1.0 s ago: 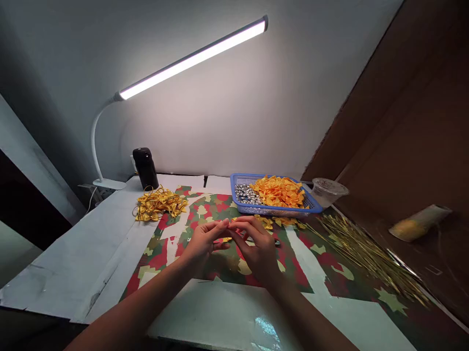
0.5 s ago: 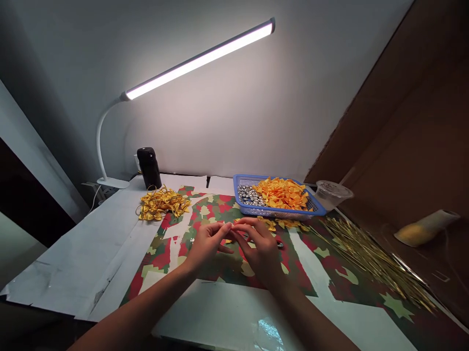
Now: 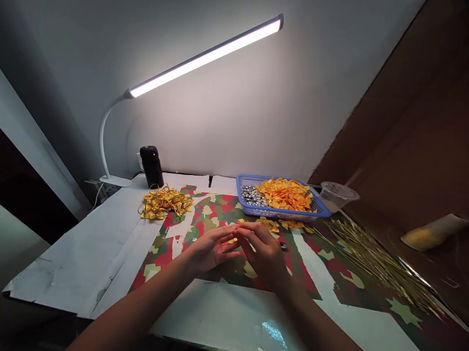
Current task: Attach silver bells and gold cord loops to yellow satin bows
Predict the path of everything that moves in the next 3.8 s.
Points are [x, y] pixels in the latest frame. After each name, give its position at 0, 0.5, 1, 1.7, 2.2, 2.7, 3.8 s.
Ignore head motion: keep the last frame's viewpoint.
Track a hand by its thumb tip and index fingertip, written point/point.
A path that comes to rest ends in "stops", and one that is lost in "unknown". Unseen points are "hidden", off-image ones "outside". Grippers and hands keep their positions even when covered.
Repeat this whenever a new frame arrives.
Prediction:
thin needle with thread: [237, 228] [238, 225] [237, 225] [240, 225] [238, 227] [209, 198] [225, 231]
left hand: [236, 228]/[242, 228] [231, 227]/[234, 227] [233, 227]/[234, 227] [240, 234]/[244, 229] [236, 234]/[240, 231] [215, 208]/[217, 211] [225, 231]/[218, 248]
right hand: [241, 232]/[234, 236] [247, 226]/[244, 231] [242, 229]/[240, 234] [239, 226]/[245, 224] [239, 226]/[244, 226] [242, 222]/[243, 218] [392, 204]/[400, 211]

